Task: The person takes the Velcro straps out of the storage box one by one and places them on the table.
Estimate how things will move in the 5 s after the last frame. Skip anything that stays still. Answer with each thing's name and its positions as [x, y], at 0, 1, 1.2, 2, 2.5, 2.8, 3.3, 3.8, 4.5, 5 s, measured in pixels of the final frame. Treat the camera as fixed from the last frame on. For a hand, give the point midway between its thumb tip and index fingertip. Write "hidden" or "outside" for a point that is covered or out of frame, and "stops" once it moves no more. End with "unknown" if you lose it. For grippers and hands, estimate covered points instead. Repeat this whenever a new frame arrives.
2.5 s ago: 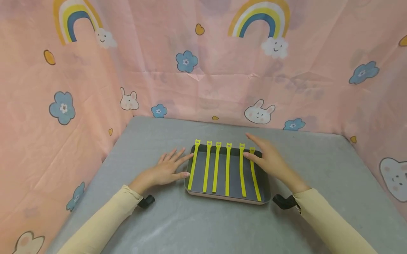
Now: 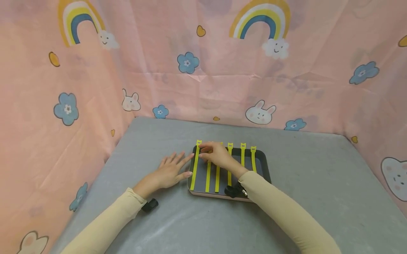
yellow Velcro strap: [195, 166] [195, 166] [195, 166] [195, 165] [197, 164] [199, 162] [200, 160] [206, 157] [213, 154] [223, 153]
right hand: [204, 150] [201, 153] [201, 154] [201, 154] [202, 151] [204, 148] [204, 146] [210, 142] [217, 139] [227, 137]

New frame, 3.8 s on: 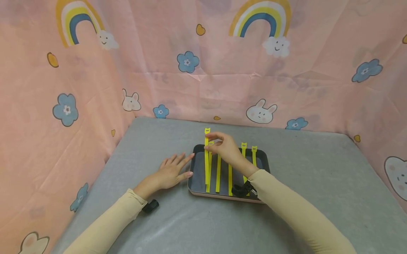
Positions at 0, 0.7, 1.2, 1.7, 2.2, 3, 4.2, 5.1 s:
yellow Velcro strap: [207, 157] [213, 154] [224, 153] [236, 153] [249, 154] [270, 162] [280, 171] [277, 179]
right hand: [210, 142] [218, 139] [227, 137] [239, 137] [251, 138] [272, 145] [281, 155] [277, 164]

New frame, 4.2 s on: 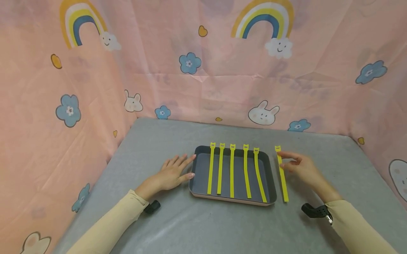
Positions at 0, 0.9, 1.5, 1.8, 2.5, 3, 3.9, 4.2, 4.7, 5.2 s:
yellow Velcro strap: [282, 174] [280, 182] stops
right hand: [283, 157] [279, 166] [278, 167] [279, 167] [279, 168] [278, 161] [258, 146] [251, 146] [238, 147] [230, 147]

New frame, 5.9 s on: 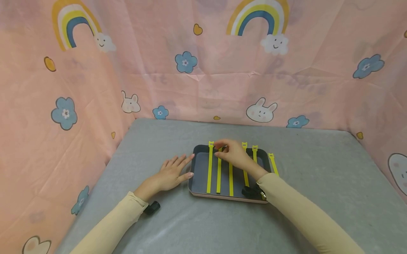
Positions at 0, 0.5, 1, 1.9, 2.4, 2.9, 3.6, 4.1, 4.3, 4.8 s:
yellow Velcro strap: [210, 167] [210, 167] [210, 167] [210, 167] [209, 167] [211, 165] [212, 161] stops
right hand: [220, 149] [218, 152] [216, 154] [214, 156] [214, 155] [213, 151] [215, 146] stops

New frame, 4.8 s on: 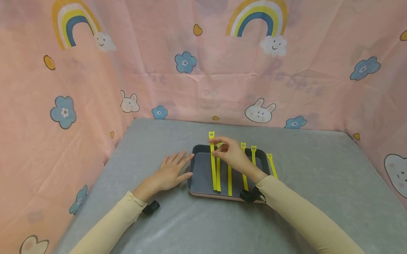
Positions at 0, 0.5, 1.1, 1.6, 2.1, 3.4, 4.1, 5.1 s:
yellow Velcro strap: [213, 161] [214, 161] [214, 162] [212, 162] [215, 158] [263, 159] [279, 160] [291, 160]
left hand: [200, 163] [214, 175] [216, 176] [217, 177] [215, 179] [218, 177] stops
right hand: [216, 147] [218, 147] [217, 148] [216, 148] [219, 143] [268, 143] [285, 145] [297, 144]

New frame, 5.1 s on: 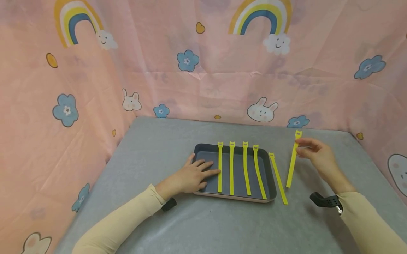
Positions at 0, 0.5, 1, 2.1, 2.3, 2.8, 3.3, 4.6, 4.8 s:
yellow Velcro strap: [293, 159] [292, 170] [289, 176] [290, 180] [290, 180] [289, 176] stops
right hand: [300, 144] [294, 155] [290, 162] [288, 165] [288, 165] [289, 164] [286, 155] [239, 149] [234, 149]

